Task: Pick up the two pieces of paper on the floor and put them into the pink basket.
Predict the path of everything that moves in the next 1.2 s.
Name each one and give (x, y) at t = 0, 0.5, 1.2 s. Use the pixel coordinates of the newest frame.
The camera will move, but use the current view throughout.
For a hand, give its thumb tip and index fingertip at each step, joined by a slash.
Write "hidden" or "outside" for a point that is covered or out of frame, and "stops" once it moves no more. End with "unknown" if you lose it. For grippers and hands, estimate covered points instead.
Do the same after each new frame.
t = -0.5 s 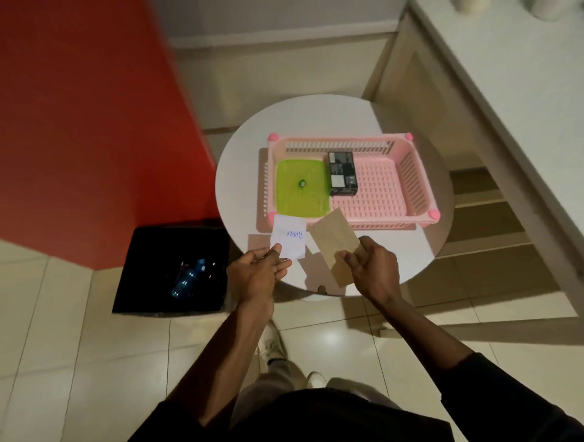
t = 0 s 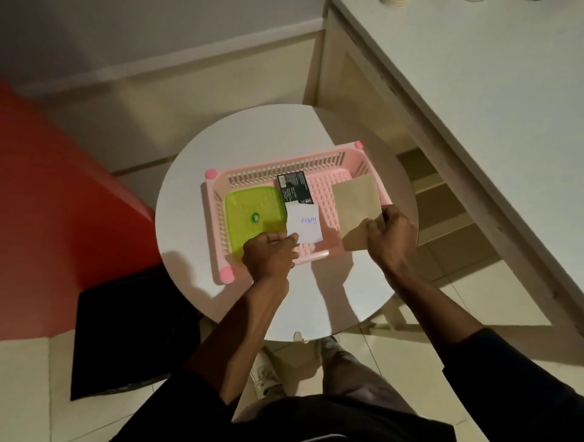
small white paper with blue writing: (304, 222) (318, 234) (317, 224)
tan rectangular paper: (358, 210) (348, 182) (333, 188)
left hand: (298, 235)/(290, 237) (308, 241)/(299, 243) (352, 233)/(328, 236)
right hand: (374, 220)/(376, 212) (362, 187)/(360, 182) (339, 208)/(340, 197)

